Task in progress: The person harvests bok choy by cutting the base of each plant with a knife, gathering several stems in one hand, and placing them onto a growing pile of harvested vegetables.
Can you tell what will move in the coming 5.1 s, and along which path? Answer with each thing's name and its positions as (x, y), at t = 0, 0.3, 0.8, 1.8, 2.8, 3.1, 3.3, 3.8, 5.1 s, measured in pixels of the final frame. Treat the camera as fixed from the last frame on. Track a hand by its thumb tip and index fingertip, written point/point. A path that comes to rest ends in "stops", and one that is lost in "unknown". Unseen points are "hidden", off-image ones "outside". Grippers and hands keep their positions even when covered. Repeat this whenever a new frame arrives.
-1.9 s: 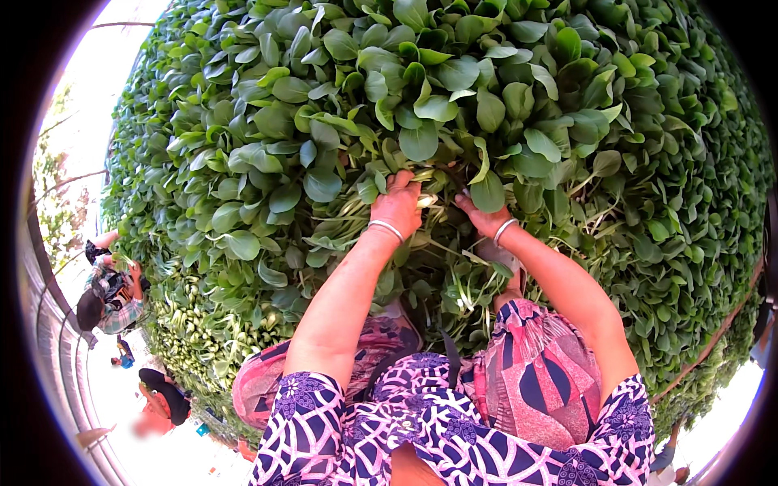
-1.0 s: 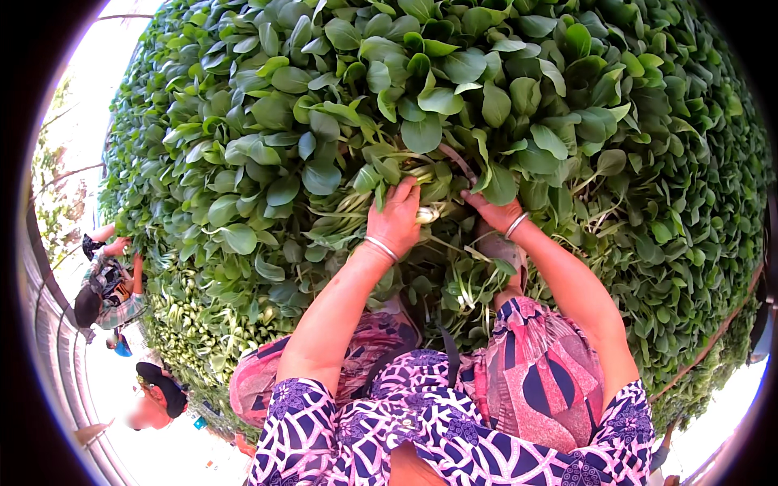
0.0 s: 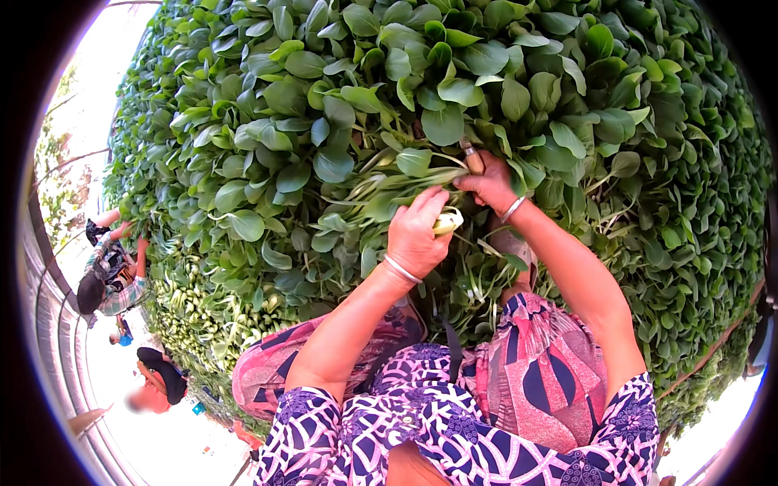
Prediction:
curved knife with wooden handle: (468, 148) (465, 145) (445, 160) (440, 164) (445, 106) (503, 116) (546, 135) (665, 167) (575, 160)
bunch of cut bok choy: (428, 219) (440, 209) (375, 125) (391, 171) (392, 204) (409, 186) (458, 180) (558, 202) (543, 149)
left hand: (449, 223)/(447, 193) (455, 212)/(446, 167) (386, 134)/(387, 104) (386, 183)/(389, 155) (399, 200)/(399, 162) (431, 206)/(430, 167) (475, 198)/(487, 147) (551, 207)/(562, 195) (537, 152)/(546, 142)
right hand: (454, 181)/(461, 165) (459, 198)/(470, 183) (451, 185)/(464, 185) (433, 176)/(446, 179) (423, 147)/(429, 139) (474, 154)/(480, 148) (514, 173)/(523, 162) (636, 171)/(632, 172) (559, 172)/(569, 177)

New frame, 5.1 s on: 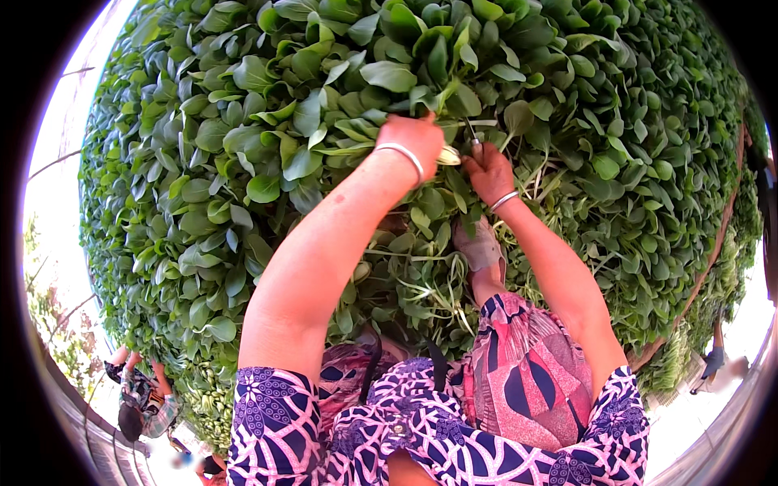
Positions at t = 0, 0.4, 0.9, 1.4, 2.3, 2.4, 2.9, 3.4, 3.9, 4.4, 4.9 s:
curved knife with wooden handle: (474, 139) (474, 137) (462, 130) (475, 117) (515, 155) (498, 154) (505, 126) (499, 130) (476, 111) (469, 104) (461, 118)
bunch of cut bok choy: (425, 152) (413, 153) (408, 156) (403, 195) (445, 226) (456, 222) (466, 149) (415, 107) (415, 126) (406, 98) (401, 100)
left hand: (420, 158)/(426, 143) (404, 160)/(411, 143) (398, 160)/(410, 140) (396, 196)/(413, 164) (459, 255)/(445, 165) (483, 252)/(466, 178) (457, 158)/(473, 128) (405, 111)/(415, 91) (404, 120)/(433, 97) (396, 104)/(416, 57) (392, 110)/(415, 65)
right hand: (463, 159)/(477, 157) (469, 141)/(476, 159) (458, 144)/(466, 159) (463, 125)/(470, 141) (498, 226)/(499, 201) (487, 221)/(492, 202) (494, 147)/(504, 156) (487, 137)/(493, 151) (467, 117)/(480, 124) (464, 129)/(476, 130) (449, 123)/(454, 135)

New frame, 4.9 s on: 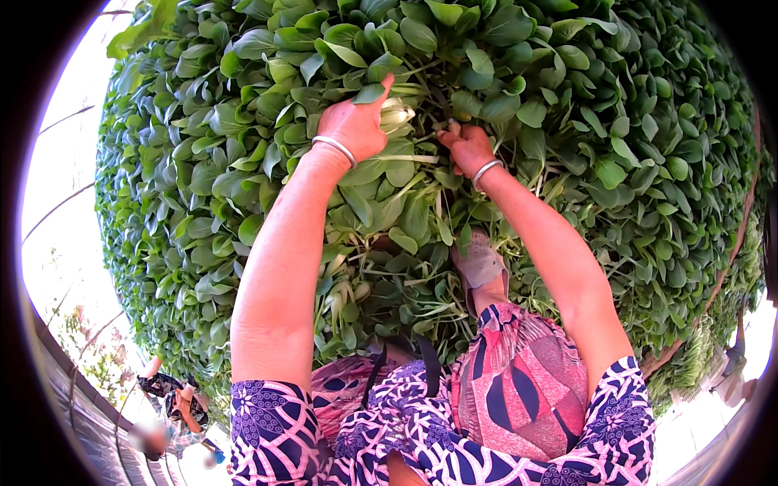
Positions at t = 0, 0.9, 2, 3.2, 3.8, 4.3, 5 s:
curved knife with wooden handle: (452, 125) (473, 115) (343, 267) (489, 114) (476, 107) (451, 124) (446, 125)
bunch of cut bok choy: (382, 118) (384, 130) (306, 348) (366, 306) (370, 315) stops
left hand: (373, 131)/(391, 79) (384, 147)/(396, 89) (354, 358)/(312, 303) (406, 340)/(391, 290) (409, 148)/(400, 122) (404, 145)/(391, 115) (407, 152)/(391, 119)
right hand: (438, 133)/(447, 143) (454, 119)/(456, 132) (369, 334)/(366, 319) (473, 144)/(479, 147) (462, 138)/(472, 138) (441, 130)/(452, 139) (435, 135)/(447, 140)

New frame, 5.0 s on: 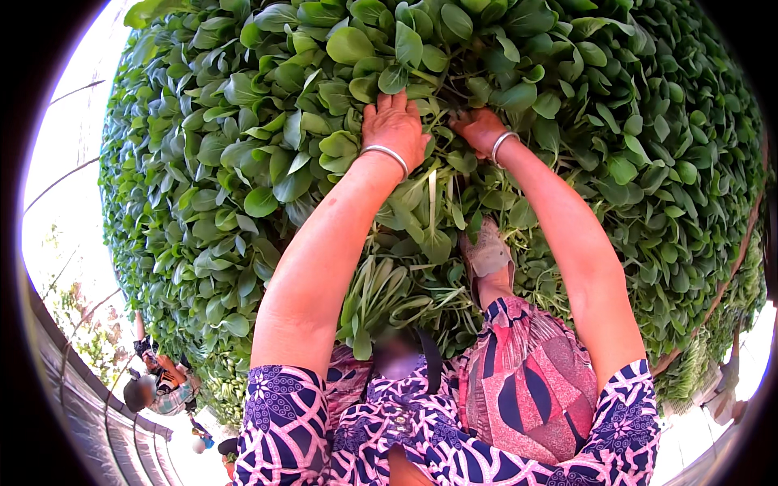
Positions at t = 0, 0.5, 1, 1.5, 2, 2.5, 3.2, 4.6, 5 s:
curved knife with wooden handle: (461, 114) (473, 75) (524, 33) (539, 34) (465, 110) (465, 140) (452, 136) (449, 141) (439, 136)
bunch of cut bok choy: hidden (400, 89) (412, 82) (445, 95) (395, 143) (392, 161) (390, 175) (388, 164) (390, 167)
left hand: (422, 137)/(408, 103) (423, 167)/(414, 119) (422, 204)/(423, 163) (462, 105)/(468, 58) (392, 159)/(412, 126) (390, 173)/(401, 139) (392, 180)/(403, 130) (398, 181)/(381, 142) (400, 180)/(382, 142)
right hand: (449, 123)/(461, 130) (457, 90)/(459, 106) (484, 67)/(486, 63) (504, 70)/(499, 66) (461, 138)/(474, 143) (461, 148)/(474, 158) (449, 148)/(466, 150) (436, 148)/(450, 161) (426, 145)/(444, 158)

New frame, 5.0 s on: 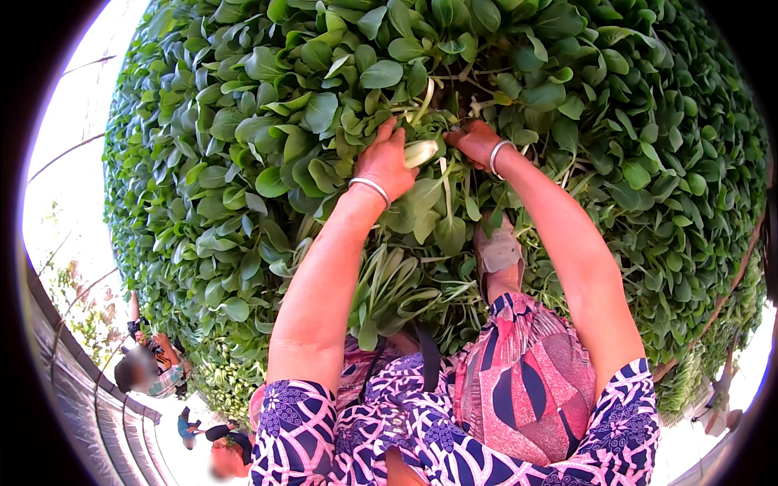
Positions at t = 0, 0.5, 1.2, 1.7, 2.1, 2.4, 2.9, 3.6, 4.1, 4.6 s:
curved knife with wooden handle: (457, 129) (464, 142) (451, 92) (496, 52) (507, 63) (536, 57) (486, 72) (464, 149) stops
bunch of cut bok choy: (406, 156) (409, 173) (412, 198) (384, 221) (418, 153) (428, 153) (409, 102) (403, 180) (406, 188) (411, 192)
left hand: (415, 170)/(399, 130) (409, 181)/(406, 135) (409, 200)/(419, 156) (406, 220)/(394, 175) (437, 175)/(434, 110) (449, 173)/(440, 121) (422, 117)/(427, 55) (396, 188)/(405, 162) (401, 198)/(406, 152) (411, 201)/(398, 155)
right hand: (444, 136)/(460, 151) (454, 150)/(466, 155) (437, 112)/(443, 118) (461, 99)/(474, 94) (461, 123)/(470, 115) (501, 99)/(497, 109) (463, 90)/(461, 100) (459, 164)/(479, 162) (453, 162)/(468, 157) (458, 162)/(473, 158)

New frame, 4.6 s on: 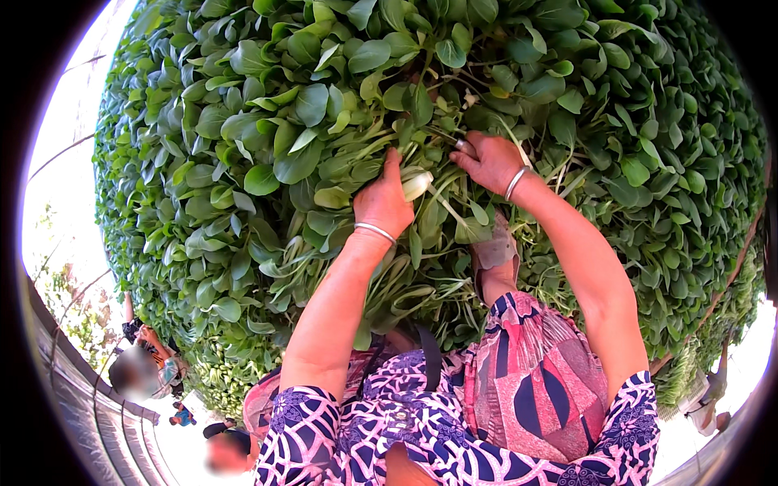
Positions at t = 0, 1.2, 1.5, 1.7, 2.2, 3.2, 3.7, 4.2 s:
curved knife with wooden handle: (457, 142) (450, 142) (454, 145) (457, 114) (443, 73) (502, 190) (496, 183) (496, 185)
bunch of cut bok choy: (405, 187) (396, 185) (398, 193) (401, 202) (383, 231) (448, 225) (441, 214) (440, 215)
left hand: (405, 196)/(392, 148) (404, 193)/(390, 148) (405, 200)/(388, 157) (412, 206)/(388, 163) (391, 230)/(362, 175) (441, 231)/(452, 201) (429, 219)/(436, 183) (430, 223)/(436, 186)
right hand: (453, 156)/(469, 152) (450, 154)/(464, 152) (452, 157)/(465, 154) (444, 140)/(459, 143) (429, 130)/(439, 116) (501, 207)/(518, 206) (497, 200)/(512, 199) (499, 199)/(510, 194)

